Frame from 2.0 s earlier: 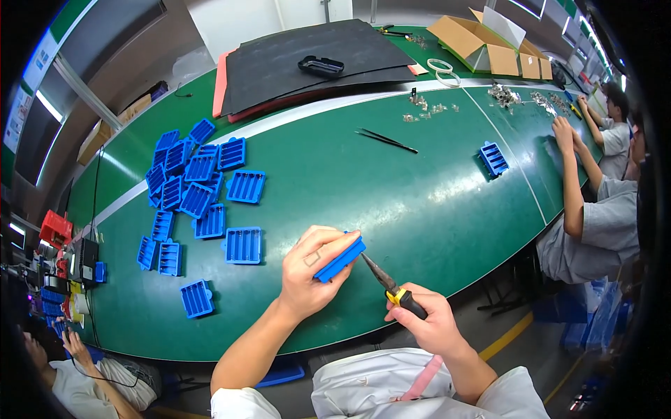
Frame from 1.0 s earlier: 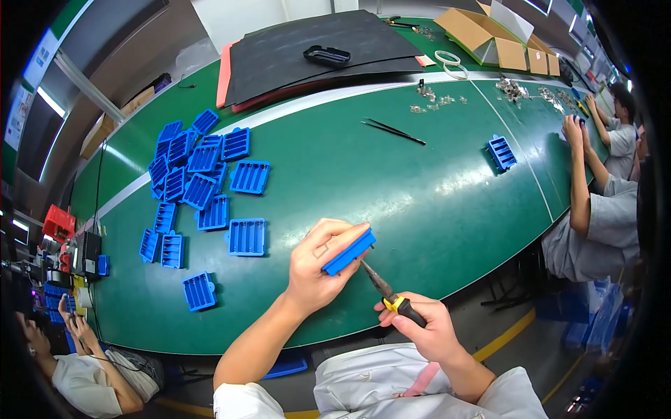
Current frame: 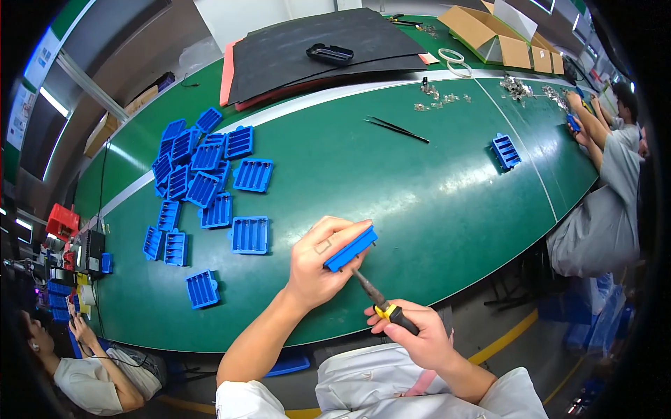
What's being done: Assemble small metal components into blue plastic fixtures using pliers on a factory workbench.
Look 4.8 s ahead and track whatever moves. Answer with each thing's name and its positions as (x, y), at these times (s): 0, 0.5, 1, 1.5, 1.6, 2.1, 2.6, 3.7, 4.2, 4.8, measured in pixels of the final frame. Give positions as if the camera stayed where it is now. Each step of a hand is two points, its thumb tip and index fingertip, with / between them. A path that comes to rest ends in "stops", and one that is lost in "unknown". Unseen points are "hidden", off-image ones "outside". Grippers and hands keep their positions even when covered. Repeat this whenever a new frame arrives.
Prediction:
yellow and black needle-nose pliers: (383, 307) (377, 309) (384, 308) (412, 292) (410, 288) (431, 262) (457, 221) stops
blue plastic battery holder: (351, 249) (352, 251) (350, 248) (330, 223) (331, 223) (331, 235) (366, 265) (371, 339) (376, 340) (377, 348)
left hand: (362, 251)/(370, 224) (366, 252)/(371, 225) (361, 251)/(372, 224) (329, 210)/(333, 204) (330, 212)/(332, 205) (323, 214)/(350, 213) (358, 238)/(370, 241) (368, 350)/(359, 340) (365, 345)/(361, 326) (356, 362)/(363, 336)
right hand: (384, 329)/(378, 326) (379, 330)/(374, 329) (387, 331)/(383, 326) (412, 313)/(401, 307) (408, 308)/(395, 305) (432, 280)/(423, 280) (443, 260)/(464, 234) (371, 347)/(370, 322) (373, 346)/(371, 327) (380, 347)/(372, 339)

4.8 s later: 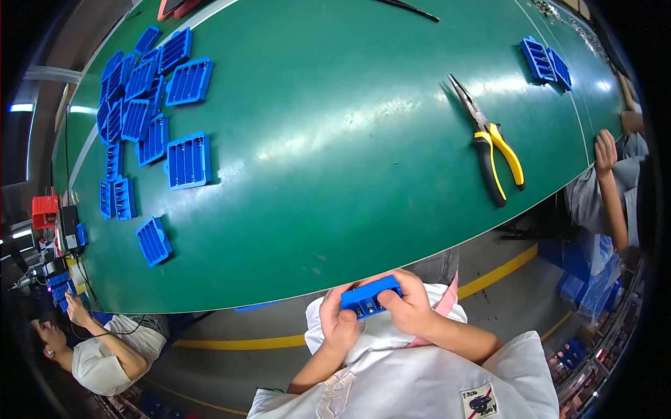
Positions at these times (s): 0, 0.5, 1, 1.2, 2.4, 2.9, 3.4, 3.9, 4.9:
blue plastic battery holder: (370, 296) (370, 294) (369, 291) (368, 293) (357, 287) (359, 289) (359, 286) (370, 300) (375, 290)
left hand: (344, 317)/(354, 276) (348, 302)/(356, 281) (352, 306)/(358, 289) (348, 311)/(356, 299) (368, 286)/(351, 265) (341, 311)/(329, 262) (340, 290)/(338, 260) (331, 315)/(355, 266) (346, 312)/(367, 286)
right hand: (373, 298)/(364, 285) (372, 293)/(365, 275) (373, 296)/(367, 280) (375, 297)/(370, 285) (364, 308)/(367, 256) (355, 301)/(353, 270) (359, 300)/(353, 267) (368, 300)/(356, 289) (371, 311)/(366, 292)

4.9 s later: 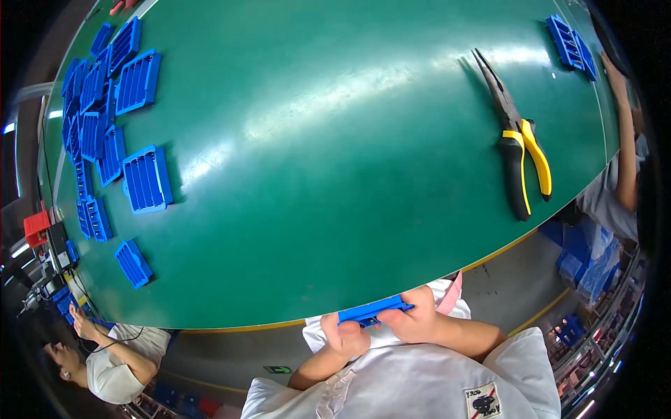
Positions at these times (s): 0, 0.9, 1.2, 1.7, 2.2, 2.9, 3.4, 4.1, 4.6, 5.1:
yellow and black needle-nose pliers: (516, 130) (516, 130) (516, 130) (513, 130) (503, 125) (495, 122) (467, 266) (411, 290) stops
blue plastic battery holder: (374, 311) (345, 344) (130, 285) (92, 263) stops
blue plastic battery holder: (564, 43) (564, 43) (564, 43) (564, 43) (564, 43) outside (339, 204) (312, 254) (320, 253) (314, 255)
left hand: (343, 331)/(365, 290) (328, 316)/(333, 296) (130, 292)/(126, 282) (138, 268)/(131, 248) (536, 75)/(544, 43) outside (341, 198)/(329, 169) (353, 231)/(366, 195) (353, 226)/(363, 198) (348, 225)/(357, 201)
right hand: (370, 321)/(365, 299) (395, 303)/(387, 296) (496, 193)/(526, 177) (478, 147)/(502, 134) (471, 141)/(492, 123) (465, 139)/(483, 127) (446, 280)/(430, 259) (402, 304)/(400, 288) (406, 297)/(404, 290) (398, 305)/(401, 297)

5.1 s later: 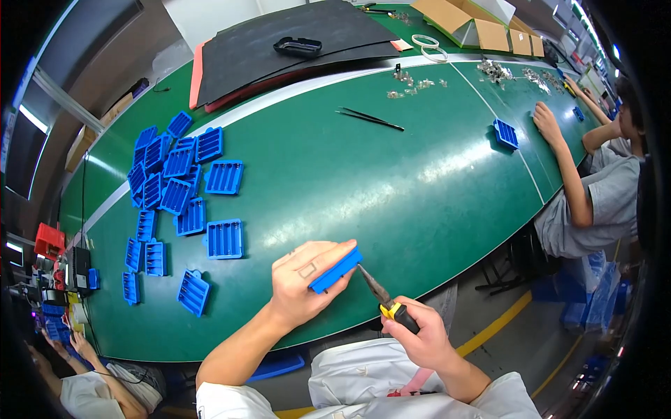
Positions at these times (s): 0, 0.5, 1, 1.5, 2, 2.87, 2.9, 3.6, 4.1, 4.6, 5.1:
yellow and black needle-nose pliers: (389, 306) (380, 311) (379, 310) (378, 309) (432, 220) (446, 221) (446, 221) (446, 221) (446, 221) (432, 217) (400, 254)
blue plastic battery holder: (335, 270) (334, 267) (336, 266) (337, 261) (318, 244) (317, 255) (316, 246) (326, 244) (326, 248) (316, 243) (311, 238)
left hand: (350, 268)/(354, 247) (350, 264)/(352, 241) (350, 266)/(353, 243) (348, 260)/(349, 236) (334, 250)/(334, 225) (332, 260)/(331, 239) (331, 256)/(331, 235) (339, 252)/(338, 224) (343, 253)/(345, 228) (334, 248)/(330, 224) (314, 242)/(297, 222)
right hand: (384, 325)/(386, 322) (379, 330)/(378, 323) (376, 329)/(375, 322) (375, 331)/(379, 328) (435, 249)/(445, 230) (571, 278)/(630, 245) (569, 281)/(627, 247) (553, 233)/(582, 175) (543, 251)/(571, 192) (432, 244)/(448, 234) (394, 273)/(386, 277)

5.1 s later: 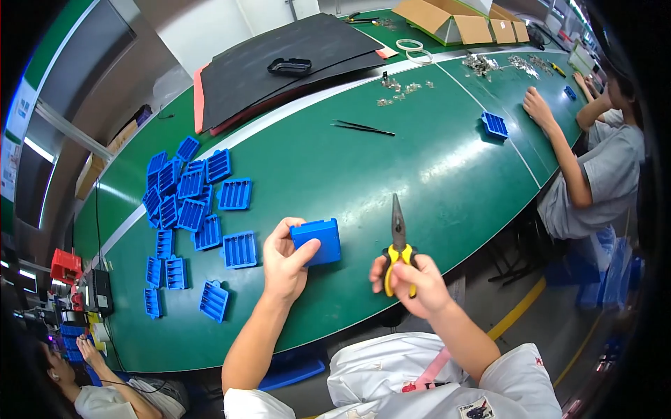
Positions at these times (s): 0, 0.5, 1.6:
yellow and black needle-nose pliers: (398, 249) (397, 232) (368, 306)
blue plastic battery holder: (317, 242) (331, 245) (329, 260)
left hand: (320, 245)/(304, 228) (340, 258)/(336, 228) (347, 262)/(341, 229)
right hand: (396, 267)/(388, 272) (390, 246)/(382, 259) (368, 325)/(363, 315)

